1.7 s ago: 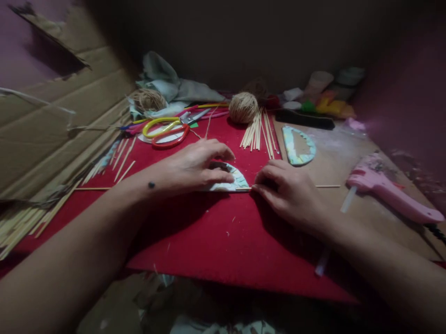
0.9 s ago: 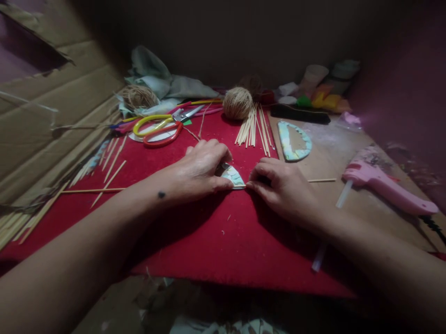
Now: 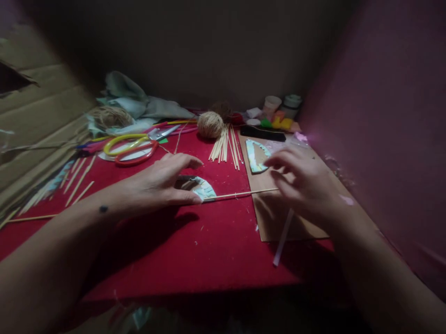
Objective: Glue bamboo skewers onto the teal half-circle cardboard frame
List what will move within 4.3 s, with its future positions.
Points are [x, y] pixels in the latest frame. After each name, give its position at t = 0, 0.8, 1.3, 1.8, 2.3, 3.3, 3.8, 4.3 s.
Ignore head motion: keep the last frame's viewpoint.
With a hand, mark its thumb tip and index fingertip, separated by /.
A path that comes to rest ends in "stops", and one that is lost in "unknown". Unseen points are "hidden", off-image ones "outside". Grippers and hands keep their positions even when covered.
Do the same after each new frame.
pink hot glue gun: hidden hidden [311, 131] [325, 138] [309, 154] [188, 199] [190, 199] [186, 200]
bamboo skewer: hidden hidden hidden hidden [186, 122] [89, 159] [94, 159] [87, 165]
left hand: [198, 196]/[200, 168] [197, 200]/[196, 173] [207, 147]/[208, 152] unknown

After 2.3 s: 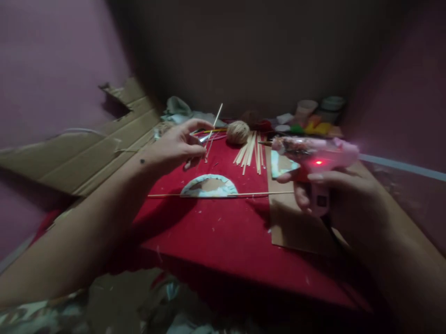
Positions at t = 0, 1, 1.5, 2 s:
pink hot glue gun: [319, 160] [208, 191] stops
bamboo skewer: [213, 131] [151, 157] [154, 157] [150, 161]
left hand: [208, 153]/[214, 139] [172, 153]/[178, 150] [172, 152]/[177, 151] [174, 155]/[180, 154]
right hand: [305, 174]/[292, 176] [201, 210]/[186, 188] [195, 206]/[190, 195] [195, 204]/[187, 191]

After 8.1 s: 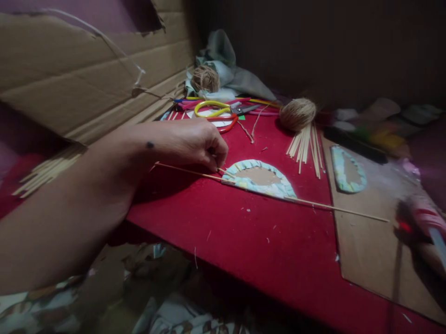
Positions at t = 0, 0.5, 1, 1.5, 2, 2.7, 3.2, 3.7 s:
bamboo skewer: [199, 158] [198, 160] [194, 163] [186, 159] [188, 158] [186, 159] [187, 164] [187, 160]
left hand: [214, 167]/[214, 172] [214, 167]/[214, 170] [200, 144]/[202, 146] [214, 171]/[216, 177] [216, 168]/[215, 177] [217, 170]/[212, 180] [216, 170]/[208, 180] [222, 169]/[210, 180]

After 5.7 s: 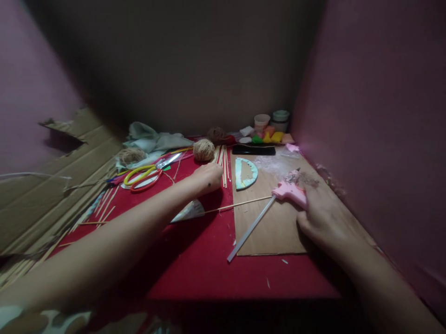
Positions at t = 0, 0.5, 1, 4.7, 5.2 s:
pink hot glue gun: [292, 193] [335, 169] [251, 198] hidden hidden
bamboo skewer: hidden [205, 135] [149, 147] [184, 157] [176, 151]
right hand: [307, 208]/[297, 187] [317, 192]/[319, 193] [231, 224]/[216, 214] unknown

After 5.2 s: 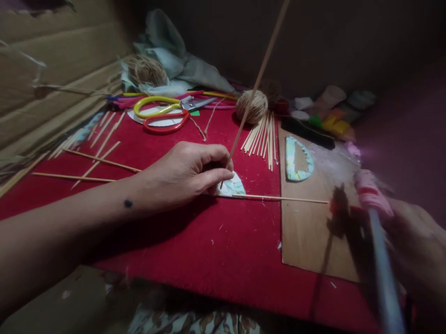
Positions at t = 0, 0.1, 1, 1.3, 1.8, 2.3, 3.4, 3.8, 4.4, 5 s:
bamboo skewer: [255, 88] [270, 87] [290, 180] [294, 174] [297, 166] [279, 183] [279, 186] [276, 184] stops
teal-edged half-circle cardboard frame: [299, 160] [299, 160] [299, 160] [299, 160] [293, 149] stops
left hand: [231, 173]/[228, 182] [232, 170]/[234, 176] [237, 168]/[239, 151] [225, 155]/[227, 148] [223, 156]/[227, 148] [226, 164]/[229, 161] [231, 188]/[235, 192] [232, 192]/[232, 196] [226, 191]/[241, 192] [235, 188]/[238, 195]

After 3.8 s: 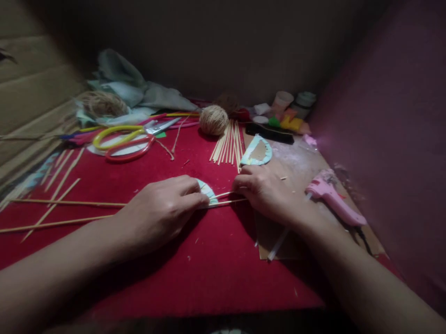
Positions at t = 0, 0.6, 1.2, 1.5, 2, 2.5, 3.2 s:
teal-edged half-circle cardboard frame: [257, 152] [257, 152] [257, 152] [257, 152] [254, 150] [247, 125] [173, 117]
left hand: [202, 204]/[206, 207] [196, 204]/[212, 202] [202, 200]/[210, 205] [205, 203]/[209, 207] [192, 188]/[204, 189] [188, 206]/[208, 205] [197, 242]/[192, 254]
right hand: [241, 187]/[239, 198] [237, 188]/[238, 197] [237, 188]/[239, 198] [241, 189]/[240, 198] [247, 146]/[262, 141] [237, 129]/[250, 114] [206, 86]/[204, 94]

